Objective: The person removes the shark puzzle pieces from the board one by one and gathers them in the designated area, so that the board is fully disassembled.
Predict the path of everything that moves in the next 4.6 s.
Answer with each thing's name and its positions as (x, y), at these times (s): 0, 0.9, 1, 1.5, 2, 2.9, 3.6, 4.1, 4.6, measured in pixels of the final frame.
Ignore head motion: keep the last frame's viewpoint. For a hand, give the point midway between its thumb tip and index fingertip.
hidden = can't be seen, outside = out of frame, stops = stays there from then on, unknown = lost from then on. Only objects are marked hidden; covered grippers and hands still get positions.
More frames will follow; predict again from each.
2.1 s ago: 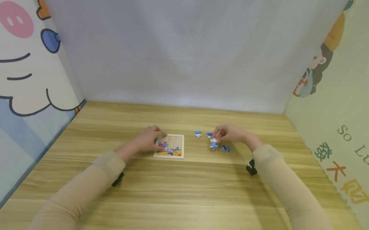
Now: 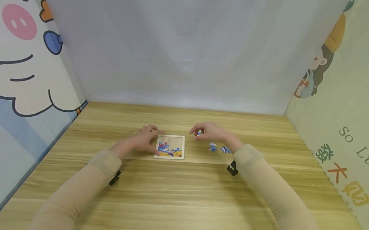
red and blue puzzle piece: (163, 146) (163, 146) (163, 146) (164, 145) (163, 145) (166, 140) (181, 136) (194, 141) (200, 144)
right hand: (190, 135) (167, 142) (166, 143) (166, 144) (165, 143) (168, 137) (183, 134) (194, 139) (199, 143)

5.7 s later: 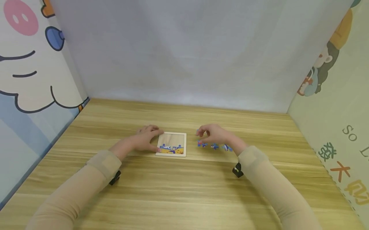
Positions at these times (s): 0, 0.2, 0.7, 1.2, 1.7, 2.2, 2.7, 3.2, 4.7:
yellow and blue puzzle piece with red spot: (180, 150) (180, 150) (180, 150) (180, 150) (180, 149) (180, 149) (192, 144) (209, 144) (231, 159)
left hand: (162, 139) (164, 141) (165, 146) (164, 147) (165, 147) (164, 147) (165, 146) (164, 141) (164, 141)
right hand: (195, 138) (191, 138) (181, 143) (178, 147) (178, 147) (179, 144) (190, 139) (206, 139) (226, 154)

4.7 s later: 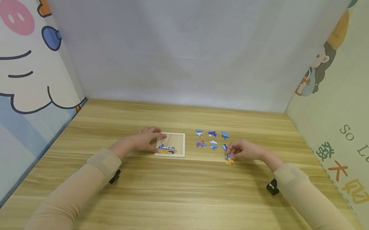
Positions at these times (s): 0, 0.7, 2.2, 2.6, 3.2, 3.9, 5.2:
right hand: (225, 154) (218, 143) (172, 144) (168, 146) (170, 148) (171, 148) (177, 145)

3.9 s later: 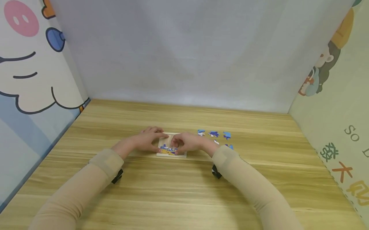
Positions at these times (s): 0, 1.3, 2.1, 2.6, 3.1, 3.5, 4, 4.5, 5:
dark blue, white and yellow puzzle piece: (172, 151) (179, 147) (202, 143) (214, 153) (216, 159) stops
right hand: (173, 149) (179, 145) (200, 142) (212, 150) (215, 155) (214, 156) (211, 151) (198, 143) (180, 142)

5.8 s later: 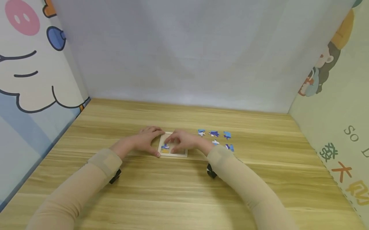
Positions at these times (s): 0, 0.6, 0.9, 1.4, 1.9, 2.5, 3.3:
blue-topped yellow corner puzzle piece: (165, 148) (166, 148) (166, 148) (169, 145) (180, 140) (194, 146) hidden
right hand: (167, 145) (167, 145) (166, 144) (170, 140) (179, 136) (193, 142) unknown

